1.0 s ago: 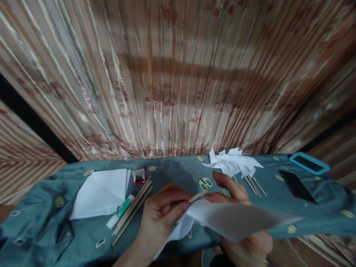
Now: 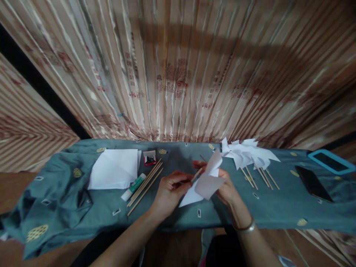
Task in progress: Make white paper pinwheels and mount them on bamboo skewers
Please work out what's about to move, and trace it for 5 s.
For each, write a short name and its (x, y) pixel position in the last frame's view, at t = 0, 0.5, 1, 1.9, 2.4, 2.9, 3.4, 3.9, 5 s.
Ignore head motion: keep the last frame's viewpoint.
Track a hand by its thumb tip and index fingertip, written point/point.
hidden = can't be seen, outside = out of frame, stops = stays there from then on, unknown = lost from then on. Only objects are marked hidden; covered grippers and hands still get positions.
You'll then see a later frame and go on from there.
white paper pinwheel: (205, 182) (199, 185) (195, 186) (206, 188) (207, 190) (200, 192) (192, 190) (194, 189) (196, 190)
bamboo skewer: (193, 179) (191, 182) (188, 183) (196, 186) (196, 189) (164, 238) (171, 213) (174, 217) hidden
left hand: (193, 185)/(197, 180) (190, 187)/(193, 183) (189, 187)/(193, 184) (195, 192)/(199, 188) (196, 193)/(201, 189) (192, 194)/(199, 191) (186, 192)/(190, 187) (190, 197)/(190, 186) (190, 198)/(197, 196)
right hand: (202, 176)/(200, 171) (198, 181)/(196, 176) (196, 182)/(192, 176) (201, 185)/(199, 179) (201, 186)/(199, 179) (196, 192)/(198, 186) (192, 186)/(190, 183) (195, 187)/(190, 182) (196, 188)/(195, 186)

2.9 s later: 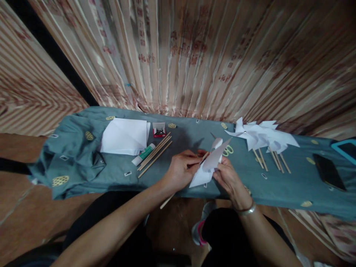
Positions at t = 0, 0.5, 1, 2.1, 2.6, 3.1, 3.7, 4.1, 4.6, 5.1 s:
white paper pinwheel: (210, 163) (201, 161) (203, 160) (204, 162) (202, 162) (202, 164) (200, 162) (199, 161) (198, 160) (197, 152)
bamboo skewer: (171, 197) (178, 179) (182, 181) hidden (168, 200) (171, 199) (175, 200) (176, 200) (177, 198) (178, 184)
left hand: (201, 164)/(208, 162) (195, 162)/(199, 158) (200, 165)/(199, 157) (199, 167)/(204, 167) (197, 168)/(203, 165) (196, 168)/(202, 161) (196, 171)/(202, 173) (196, 174)/(201, 178) (194, 177)/(198, 181) (192, 165)/(194, 170)
right hand: (206, 162)/(207, 158) (202, 157)/(199, 155) (205, 157)/(200, 154) (205, 159)/(204, 158) (203, 160)/(203, 159) (201, 160)/(200, 162) (201, 162)/(201, 162) (200, 163)/(201, 163) (198, 161)/(199, 162) (201, 153)/(198, 153)

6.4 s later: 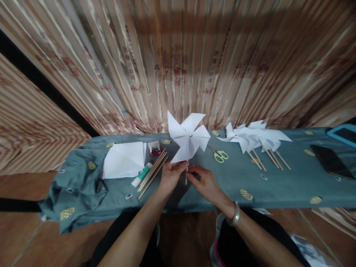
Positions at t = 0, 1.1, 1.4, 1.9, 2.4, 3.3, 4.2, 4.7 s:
white paper pinwheel: (189, 136) (184, 133) (178, 133) (182, 133) (183, 135) (182, 127) (198, 138) (195, 134)
bamboo skewer: (187, 165) (181, 159) (177, 159) (179, 159) (181, 158) (182, 161) (189, 168) (187, 162)
left hand: (190, 164)/(188, 160) (183, 161)/(182, 157) (178, 162)/(178, 157) (180, 163)/(181, 159) (182, 163)/(183, 159) (185, 166)/(184, 161) (187, 175)/(188, 173) (186, 172)/(186, 169)
right hand: (186, 174)/(184, 176) (204, 147)/(206, 140) (201, 148)/(203, 141) (200, 151)/(202, 142) (187, 158)/(192, 156) (179, 175)/(180, 182) (218, 143)/(219, 137) (211, 149)/(213, 142)

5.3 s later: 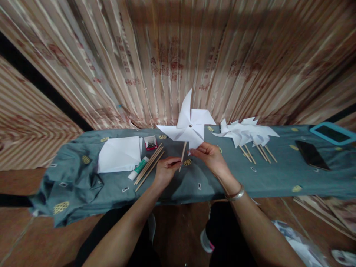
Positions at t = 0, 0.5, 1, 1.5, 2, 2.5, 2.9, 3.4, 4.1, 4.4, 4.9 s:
white paper pinwheel: (190, 126) (192, 127) (195, 131) (191, 127) (189, 126) (187, 125) (193, 129) (190, 127) (191, 128) (197, 130) (194, 129)
bamboo skewer: (184, 151) (183, 155) (186, 157) (184, 153) (183, 151) (181, 152) (184, 155) (183, 152) (182, 159) (186, 160) (185, 156)
right hand: (190, 151)/(190, 149) (182, 154)/(185, 160) (219, 134)/(221, 129) (210, 141)/(212, 139) (194, 147)/(196, 151) (203, 143)/(202, 148) (212, 138)/(215, 131) (202, 147)/(203, 142) (202, 149)/(199, 151) (220, 136)/(222, 129) (214, 140)/(215, 137)

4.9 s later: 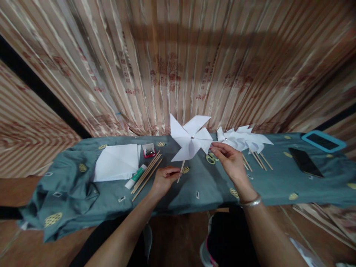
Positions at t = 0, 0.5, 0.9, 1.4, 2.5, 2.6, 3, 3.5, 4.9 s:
white paper pinwheel: (192, 137) (189, 135) (191, 136) (196, 141) (196, 140) (195, 139) (196, 139) (198, 135) (241, 141)
bamboo skewer: (183, 164) (182, 160) (182, 166) (185, 167) (186, 165) (186, 165) (187, 163) (192, 165) hidden
left hand: (183, 174)/(182, 172) (181, 172)/(181, 170) (182, 173)/(182, 171) (183, 177)/(184, 175) (184, 177)/(185, 174) (185, 176)/(185, 174) (186, 176)/(186, 173) (191, 175)/(192, 173) (182, 182)/(184, 175)
right hand: (211, 149)/(211, 145) (200, 155)/(201, 155) (188, 161)/(188, 162) (218, 145)/(219, 140) (188, 164)/(190, 171) (188, 165)/(191, 172) (195, 160)/(195, 164) (189, 167)/(187, 169) (232, 157)/(234, 159)

